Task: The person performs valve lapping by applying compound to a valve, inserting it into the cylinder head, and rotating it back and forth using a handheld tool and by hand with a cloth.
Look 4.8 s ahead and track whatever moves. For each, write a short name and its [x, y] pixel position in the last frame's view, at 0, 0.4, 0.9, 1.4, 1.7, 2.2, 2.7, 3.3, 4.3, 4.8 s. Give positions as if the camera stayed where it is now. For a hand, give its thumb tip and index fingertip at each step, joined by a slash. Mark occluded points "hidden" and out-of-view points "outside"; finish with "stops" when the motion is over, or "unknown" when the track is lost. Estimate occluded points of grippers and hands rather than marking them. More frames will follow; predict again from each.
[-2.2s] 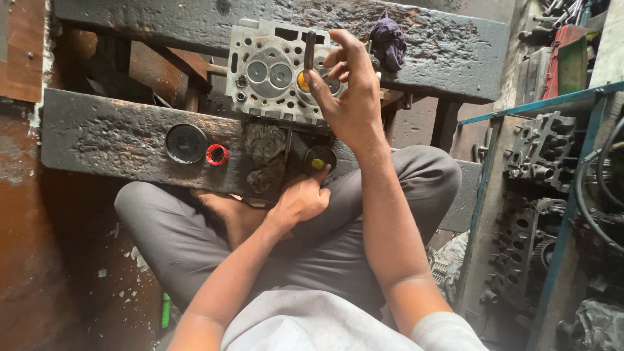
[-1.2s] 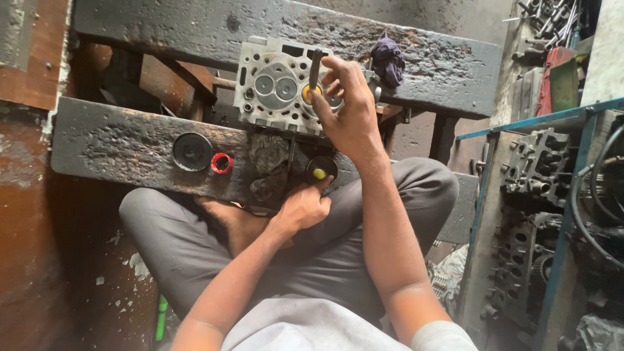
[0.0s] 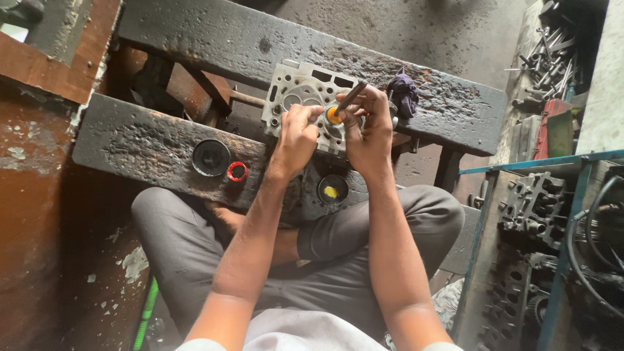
right hand: [342, 110]/[356, 89] [339, 110]/[353, 91] [338, 114]/[352, 85] [341, 114]/[354, 78] [336, 112]/[355, 79] [329, 111]/[334, 93] [330, 105]/[340, 98] [334, 103]/[338, 92] [338, 112]/[339, 101] [341, 106]/[339, 89]

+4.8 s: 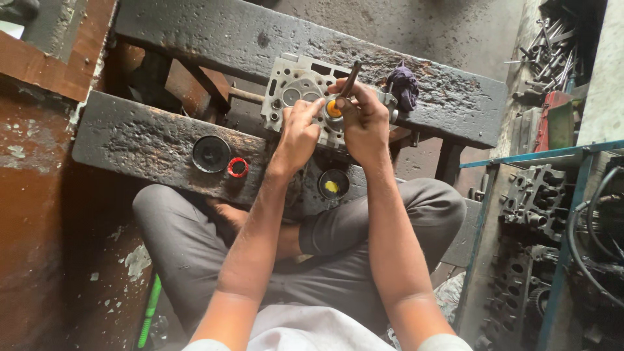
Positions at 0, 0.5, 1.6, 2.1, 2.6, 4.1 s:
valve lapping stick with orange suction cup: [346, 88] [348, 90] [347, 92] [356, 93] [366, 94] [340, 96]
left hand: [315, 127]/[324, 101] [280, 168]/[288, 146] [301, 189]/[286, 171] [371, 57]/[383, 6] [395, 146]/[354, 68] [325, 52]/[371, 25]
right hand: [340, 100]/[338, 84] [334, 105]/[346, 98] [368, 40]/[359, 85] [393, 45]/[375, 31] [407, 38]/[419, 17] [365, 78]/[365, 55]

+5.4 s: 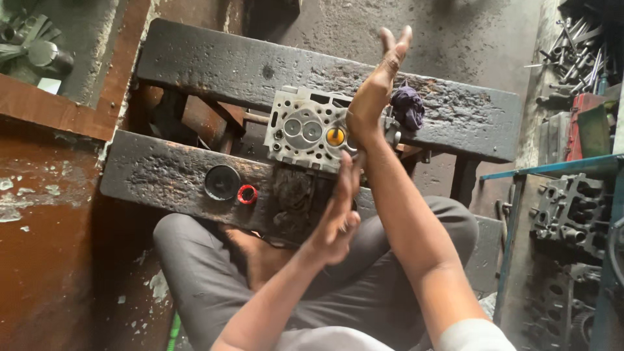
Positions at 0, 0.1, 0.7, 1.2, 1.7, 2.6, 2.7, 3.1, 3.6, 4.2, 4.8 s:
valve lapping stick with orange suction cup: [337, 130] [337, 130] [333, 133] [325, 132] [339, 135] [344, 128] [345, 126] [349, 126] [355, 130] [338, 133] [339, 132]
left hand: [355, 218]/[343, 163] [355, 222]/[339, 182] [299, 221]/[298, 207] [299, 219]/[297, 209] [299, 216]/[298, 208] [309, 94]/[330, 41] [379, 159]/[338, 93] [335, 159]/[335, 105] [358, 182]/[334, 128] [308, 212]/[305, 201] [312, 212]/[308, 198]
right hand: [402, 52]/[411, 24] [378, 58]/[364, 27] [338, 126]/[331, 127] [334, 124]/[326, 124] [330, 134]/[339, 121] [363, 95]/[359, 74] [388, 68]/[390, 49] [383, 90]/[393, 68] [380, 79]/[399, 58] [338, 127]/[336, 119] [333, 129]/[334, 121]

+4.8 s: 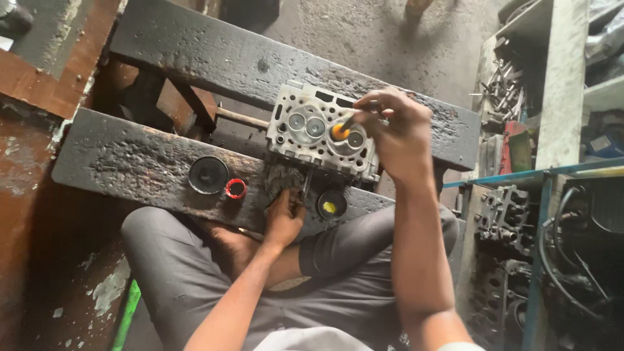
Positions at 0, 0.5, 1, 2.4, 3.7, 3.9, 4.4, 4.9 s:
valve lapping stick with orange suction cup: [355, 119] [354, 121] [364, 124] [360, 174] [380, 131] [405, 129] [514, 126] [423, 99]
metal engine valve: hidden hidden hidden [339, 144] [333, 190] [346, 187] [404, 152] [362, 123]
dirty grey rag: [284, 185] [284, 185] [284, 185] [283, 183] [334, 209] [335, 216] [290, 217] [287, 212]
left hand: [301, 203]/[297, 188] [302, 203]/[300, 189] [301, 205]/[298, 192] [292, 202]/[293, 188] [330, 205]/[316, 203] [324, 221]/[313, 214] [295, 217]/[289, 212] [289, 218]/[284, 212]
right hand: [349, 115]/[353, 107] [337, 129]/[345, 116] [360, 114]/[358, 104] [385, 153]/[365, 121] [348, 155]/[343, 168] [381, 141]/[371, 154] [473, 121]/[452, 131] [385, 103]/[389, 108]

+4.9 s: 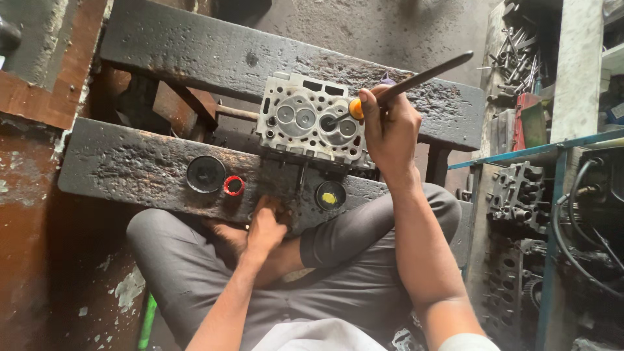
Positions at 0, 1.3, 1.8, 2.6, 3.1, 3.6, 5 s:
valve lapping stick with orange suction cup: [405, 86] [355, 104] [339, 114] [345, 116] [344, 120] [336, 104] [324, 100]
left hand: [286, 216]/[280, 210] [296, 215]/[286, 204] [296, 202]/[289, 196] [294, 204]/[287, 199] [295, 211]/[288, 202] [318, 131]/[308, 89] [300, 221]/[289, 201]
right hand: [364, 93]/[370, 98] [334, 116]/[331, 112] [334, 125]/[327, 115] [336, 115]/[341, 103] [347, 127]/[337, 110] [400, 49]/[355, 31] [350, 105]/[343, 90]

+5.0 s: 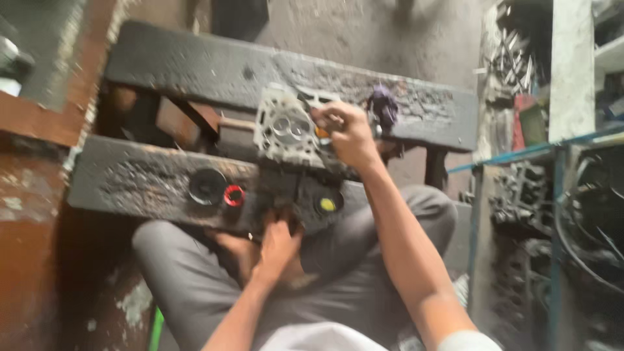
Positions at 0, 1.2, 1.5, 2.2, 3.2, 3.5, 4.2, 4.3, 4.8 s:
valve lapping stick with orange suction cup: [311, 110] [322, 121] [332, 129] [481, 97] [509, 84] [468, 64] [322, 127] [319, 130] [288, 171]
metal engine valve: hidden hidden hidden [454, 55] [456, 65] [409, 124] [288, 199] [286, 200] hidden
purple cloth: [382, 106] [382, 106] [382, 106] hidden [437, 121] [357, 158] [289, 215] [283, 219] [242, 241]
left hand: [300, 226]/[289, 207] [294, 226]/[285, 209] [287, 222]/[284, 203] [403, 109]/[400, 106] [419, 107]/[422, 94] [346, 142]/[353, 136] [294, 216]/[280, 219] [290, 226]/[276, 230] [222, 254]/[212, 262]
right hand: [337, 113]/[329, 100] [332, 125]/[330, 113] [326, 136]/[329, 124] [489, 83]/[473, 84] [510, 72]/[494, 75] [464, 70]/[447, 79] [299, 149]/[302, 162] [300, 148]/[302, 162] [288, 194]/[303, 191]

